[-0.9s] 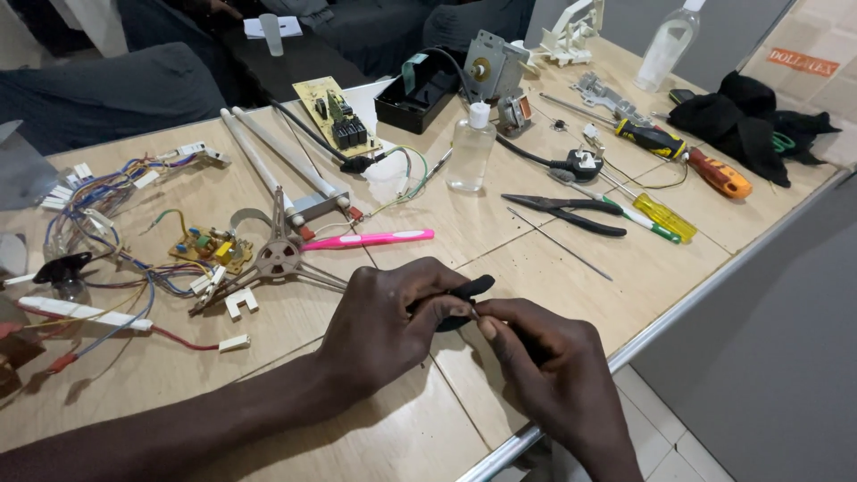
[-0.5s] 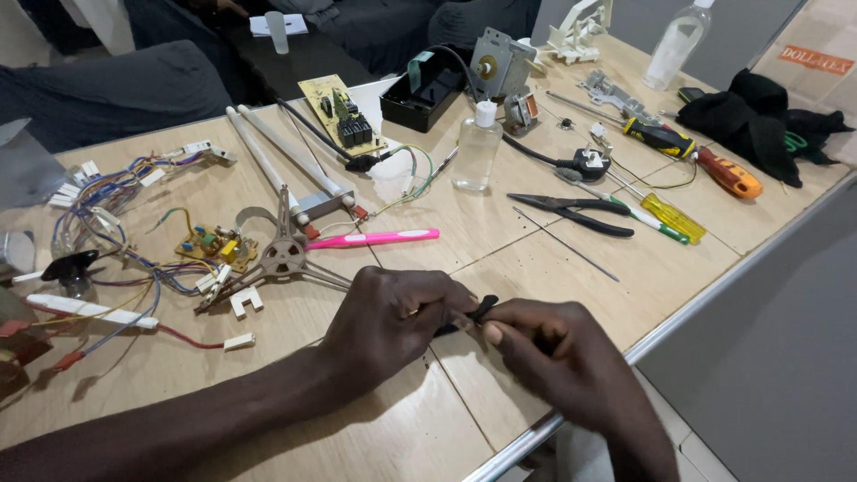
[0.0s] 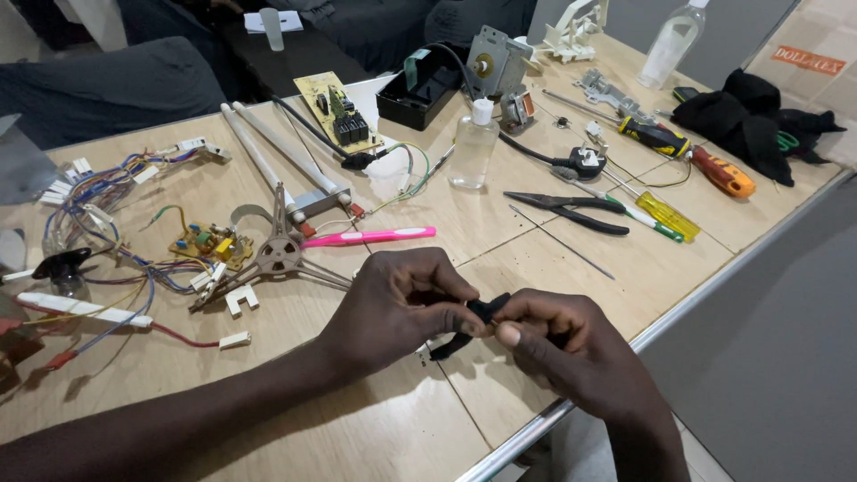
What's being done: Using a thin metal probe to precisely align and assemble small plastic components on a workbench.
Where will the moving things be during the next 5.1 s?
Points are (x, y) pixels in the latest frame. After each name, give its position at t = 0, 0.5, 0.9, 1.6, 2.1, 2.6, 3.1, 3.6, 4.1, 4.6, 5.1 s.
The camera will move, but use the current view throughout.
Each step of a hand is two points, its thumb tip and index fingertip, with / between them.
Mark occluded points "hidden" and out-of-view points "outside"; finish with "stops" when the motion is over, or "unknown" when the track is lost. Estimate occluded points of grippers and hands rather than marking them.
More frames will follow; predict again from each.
small black cloth: (471, 325) (466, 332) (459, 336) (466, 360) (468, 325) (468, 332) (463, 336) (457, 330) (458, 328) (457, 341) (458, 333)
short metal pin: hidden hidden (488, 326) (497, 349) (488, 299) (487, 302) (487, 305) (487, 308) hidden hidden hidden
left hand: (486, 324)/(471, 305) (477, 311)/(480, 302) (475, 311)/(471, 315) (438, 326)/(482, 332) (473, 298)/(469, 294) (468, 302)/(475, 296) (473, 306)/(472, 303) (471, 298)/(468, 298) (470, 300)/(464, 302) (472, 310)/(468, 315) (472, 304)/(462, 307)
right hand: (498, 329)/(492, 348) (501, 331)/(498, 333) (496, 339)/(493, 348) (509, 352)/(495, 364) (499, 303)/(495, 301) (500, 312)/(499, 323) (496, 313)/(491, 319) (498, 311)/(489, 316) (497, 310)/(487, 314) (494, 324)/(485, 326) (497, 326)/(489, 311)

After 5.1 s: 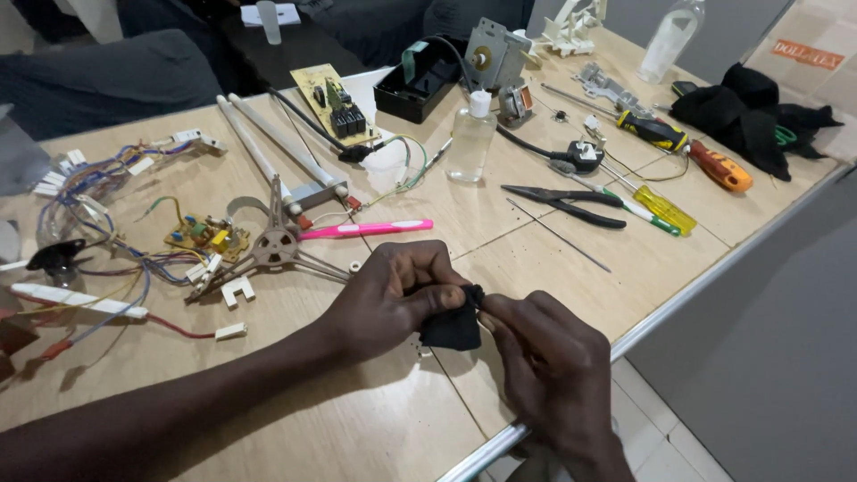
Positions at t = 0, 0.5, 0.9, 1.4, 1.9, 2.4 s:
small black cloth: (453, 325) (471, 285) (490, 330) (492, 330) (446, 284) (479, 284)
small white plastic wheel: hidden (450, 279) (455, 283) (448, 272) (448, 290) (449, 313)
left hand: (466, 296)/(456, 299) (463, 295)/(457, 262) (461, 298)/(454, 270) (453, 283)/(452, 264) (439, 278)/(441, 287) (439, 318)/(453, 318)
right hand: (491, 318)/(483, 303) (536, 273)/(519, 268) (492, 276)/(499, 269) (475, 346)/(475, 310) (469, 280)/(440, 259) (485, 244)/(483, 246)

